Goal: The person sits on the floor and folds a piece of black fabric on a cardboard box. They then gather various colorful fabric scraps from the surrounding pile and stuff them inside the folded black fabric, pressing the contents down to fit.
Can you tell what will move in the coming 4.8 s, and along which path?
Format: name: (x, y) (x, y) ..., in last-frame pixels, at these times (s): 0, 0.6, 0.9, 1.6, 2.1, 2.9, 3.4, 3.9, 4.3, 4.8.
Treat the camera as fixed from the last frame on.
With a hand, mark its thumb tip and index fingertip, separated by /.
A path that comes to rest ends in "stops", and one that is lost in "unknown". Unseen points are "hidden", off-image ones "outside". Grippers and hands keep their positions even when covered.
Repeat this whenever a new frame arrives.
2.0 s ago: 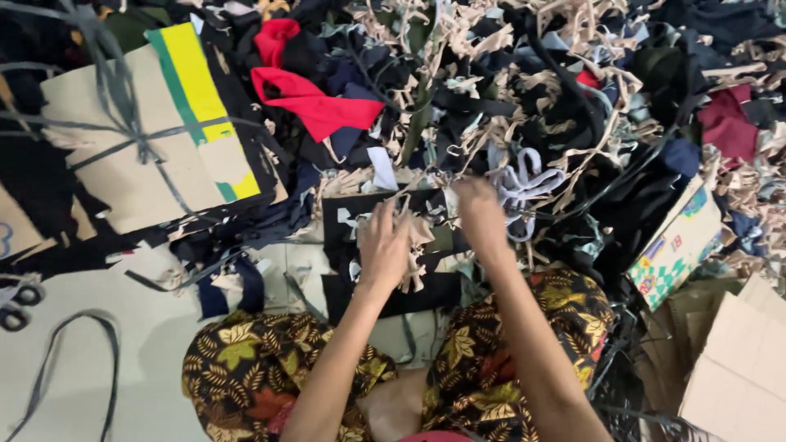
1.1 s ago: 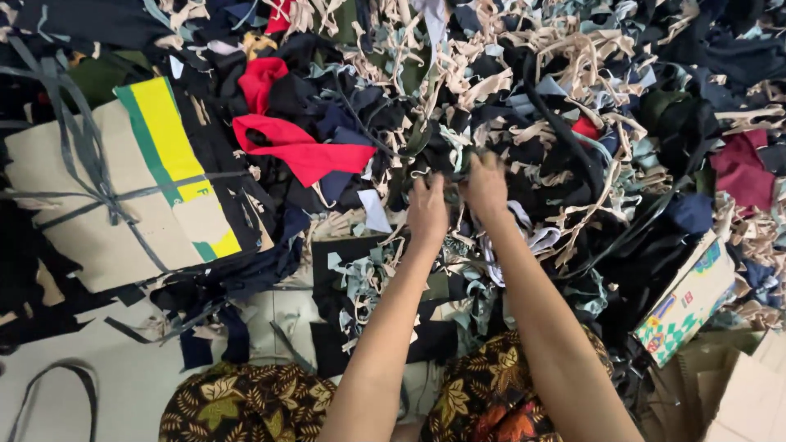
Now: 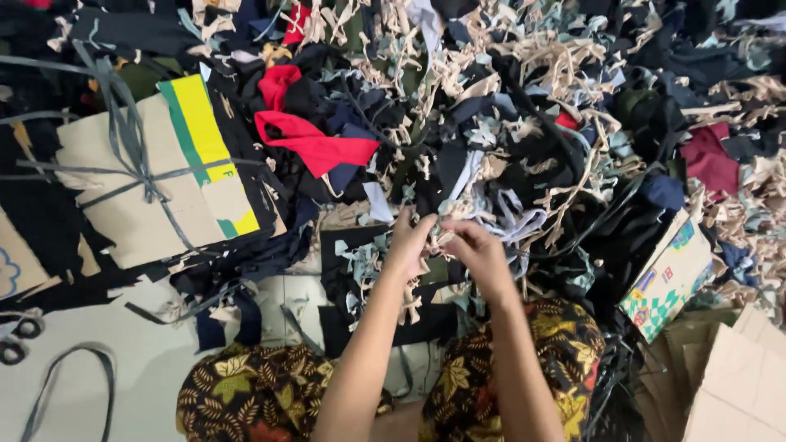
bunch of mixed fabric scraps: (399, 260) (381, 268) (382, 268) (374, 272) (384, 271) stops
black fabric scrap: (450, 169) (418, 251) (442, 251) (428, 276) (575, 270) (560, 281) stops
black fabric offcut: hidden hidden hidden hidden hidden hidden hidden (432, 239) (432, 280) (441, 270)
left hand: (437, 211)/(427, 209) (402, 293)/(401, 268) (378, 317)/(372, 286) (379, 307)/(370, 275) (370, 295)/(365, 277) (385, 324)/(400, 297) (429, 331)/(431, 307) (411, 303)/(426, 291) (420, 306)/(415, 284) (405, 310)/(381, 275)
right hand: (443, 239)/(442, 222) (397, 255)/(402, 230) (470, 234)/(478, 254) (411, 298)/(406, 283) (603, 279)/(604, 252) (447, 281)/(447, 272) (438, 234)/(442, 229) (441, 242)/(436, 235) (451, 275)/(440, 257) (464, 267)/(456, 254)

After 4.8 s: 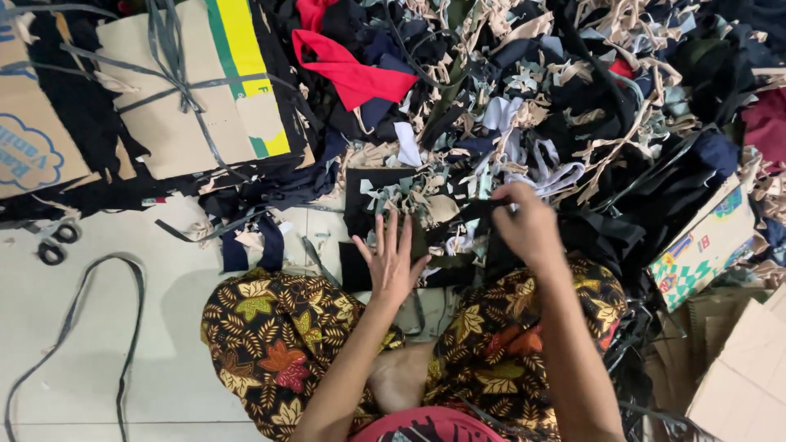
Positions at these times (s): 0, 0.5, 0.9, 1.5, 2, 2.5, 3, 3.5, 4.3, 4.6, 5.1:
pale blue fabric scrap: (407, 144) (407, 144) (407, 144) (407, 144) (407, 144) (407, 144) (407, 144) (407, 144) (407, 144) (407, 144) (398, 116)
olive green fabric scrap: (415, 239) (394, 240) (426, 209) (433, 242) (438, 264) stops
beige fabric strip: hidden hidden hidden hidden hidden hidden hidden hidden (439, 145) (456, 134) (483, 114)
black fabric offcut: (473, 215) (576, 222) (578, 241) (582, 238) hidden hidden hidden hidden hidden hidden hidden
left hand: (429, 256)/(409, 217) (428, 245)/(413, 223) (422, 254)/(426, 246) (456, 250)/(438, 212) (421, 125)/(411, 88) (428, 137)/(413, 95) (437, 135)/(442, 118) (411, 82)/(423, 72) (410, 142)/(431, 137) (407, 137)/(428, 125) (397, 114)/(407, 85)
right hand: (496, 215)/(489, 200) (633, 200)/(639, 188) (640, 232)/(616, 213) (443, 226)/(442, 221) (476, 119)/(477, 114) (451, 122)/(462, 109) (459, 158)/(469, 121) (492, 87)/(493, 75) (455, 155)/(456, 132) (487, 131)/(483, 115) (540, 100)/(533, 75)

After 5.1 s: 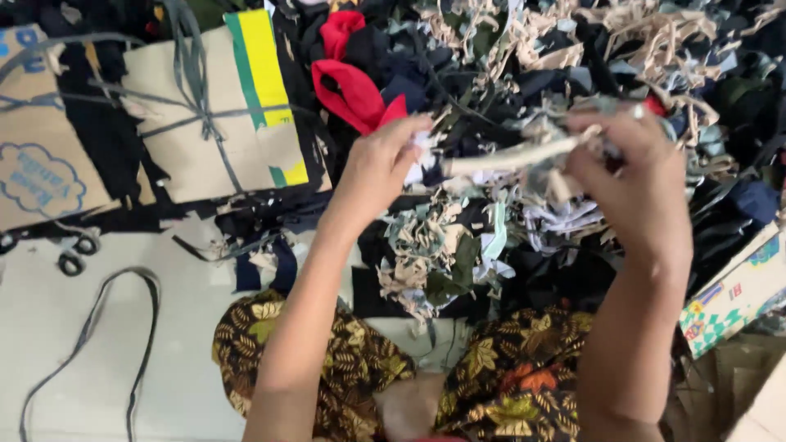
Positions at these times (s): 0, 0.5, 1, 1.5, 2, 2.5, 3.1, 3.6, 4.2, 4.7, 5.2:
pale blue fabric scrap: (420, 155) (405, 258) (401, 252) (407, 241) (405, 244) (397, 241) (389, 238) stops
mint green fabric strip: (496, 231) (496, 231) (496, 231) (496, 231) (496, 231) (496, 231) (496, 231) (496, 231) (496, 231) (487, 229) (444, 265)
beige fabric strip: (510, 158) (421, 265) (406, 261) (405, 264) (426, 206) (401, 224) stops
bunch of mixed fabric scraps: (424, 252) (435, 270) (426, 271) (419, 269) (438, 270) stops
left hand: (419, 152)/(430, 123) (399, 255)/(406, 245) (389, 256)/(389, 239) (396, 240)/(391, 228) (385, 243)/(384, 224) (431, 271)/(421, 236) (442, 270)/(437, 233) (459, 291)/(450, 245) (458, 286)/(451, 243) stops
right hand: (571, 148)/(566, 123) (467, 259)/(469, 233) (447, 242)/(437, 222) (419, 278)/(418, 267) (424, 239)/(430, 230) (453, 258)/(461, 232) (472, 228)/(471, 212) (471, 249)/(474, 244) (484, 251)/(501, 237) (491, 241)/(497, 235) (457, 264)/(458, 254)

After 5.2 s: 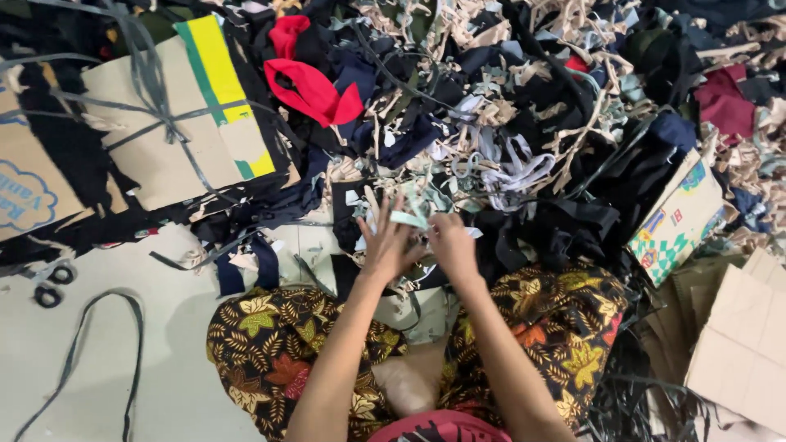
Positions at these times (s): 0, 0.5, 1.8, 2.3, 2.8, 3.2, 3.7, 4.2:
wide black fabric strip: (494, 233) (495, 223) (442, 223) (408, 219) (445, 239) (426, 238) (422, 213) (406, 204)
left hand: (432, 248)/(417, 212) (426, 242)/(416, 215) (450, 225)/(439, 203) (403, 209)/(401, 203) (382, 216)/(384, 214) (422, 221)/(429, 214) (429, 212)/(438, 196) (399, 231)/(403, 224)
right hand: (431, 233)/(431, 223) (481, 235)/(503, 221) (459, 198)/(435, 171) (434, 247)/(438, 201) (486, 238)/(473, 244) (434, 206)/(430, 223) (443, 208)/(446, 206) (425, 171)/(424, 182)

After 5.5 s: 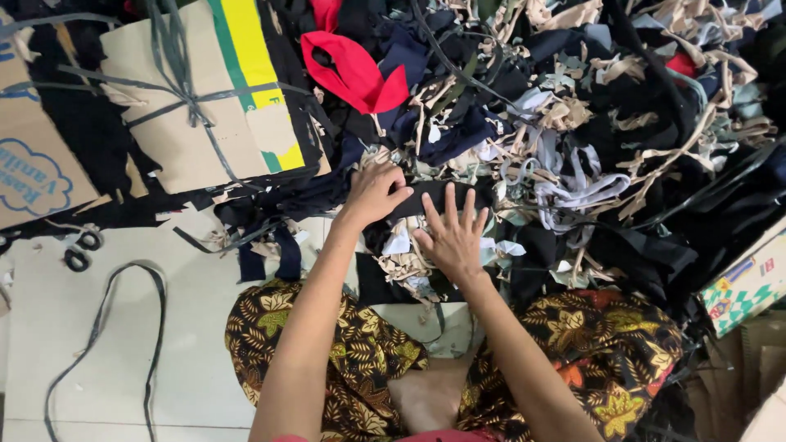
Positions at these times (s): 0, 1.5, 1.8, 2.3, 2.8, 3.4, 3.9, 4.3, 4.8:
bunch of mixed fabric scraps: (411, 255) (432, 270) (432, 263) (429, 268) (440, 273) stops
triangular black fabric piece: hidden hidden hidden hidden hidden hidden (540, 260) (540, 260) (582, 251)
left hand: (411, 191)/(398, 188) (439, 288)/(437, 230) (421, 280)/(432, 244) (422, 284)/(433, 243) (433, 283)/(431, 246) (430, 293)/(448, 263) (432, 287)/(436, 251) (440, 286)/(438, 242) (576, 311)/(556, 278)
right hand: (414, 228)/(425, 194) (429, 269)/(435, 227) (432, 299)/(426, 252) (432, 303)/(421, 261) (448, 288)/(428, 260) (476, 292)/(484, 271) (449, 286)/(453, 274) (447, 252)/(451, 237) (609, 238)/(610, 231)

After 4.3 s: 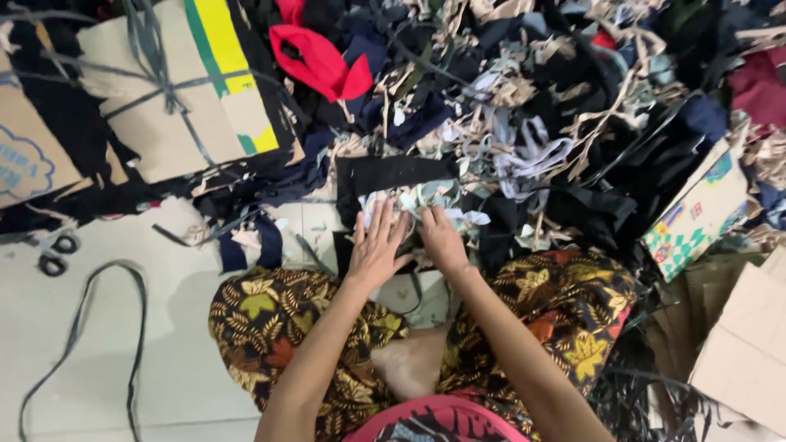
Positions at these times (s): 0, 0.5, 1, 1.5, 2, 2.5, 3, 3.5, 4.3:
triangular black fabric piece: (501, 223) (537, 211) (610, 199) (501, 213) (419, 238) (419, 231) (461, 211) (457, 252) (409, 207)
left hand: (413, 256)/(407, 214) (536, 264)/(519, 242) (534, 222)/(507, 198) (466, 219)/(478, 206) (380, 206)/(432, 219) (375, 225)/(376, 228) (378, 205)/(353, 182) (451, 256)/(438, 250) (360, 200)/(355, 193)
right hand: (419, 229)/(421, 214) (561, 201)/(562, 195) (673, 190)/(662, 186) (521, 212)/(528, 179) (491, 188)/(427, 201) (449, 238)/(454, 214) (459, 198)/(460, 175) (467, 256)/(481, 241) (461, 185)/(461, 177)

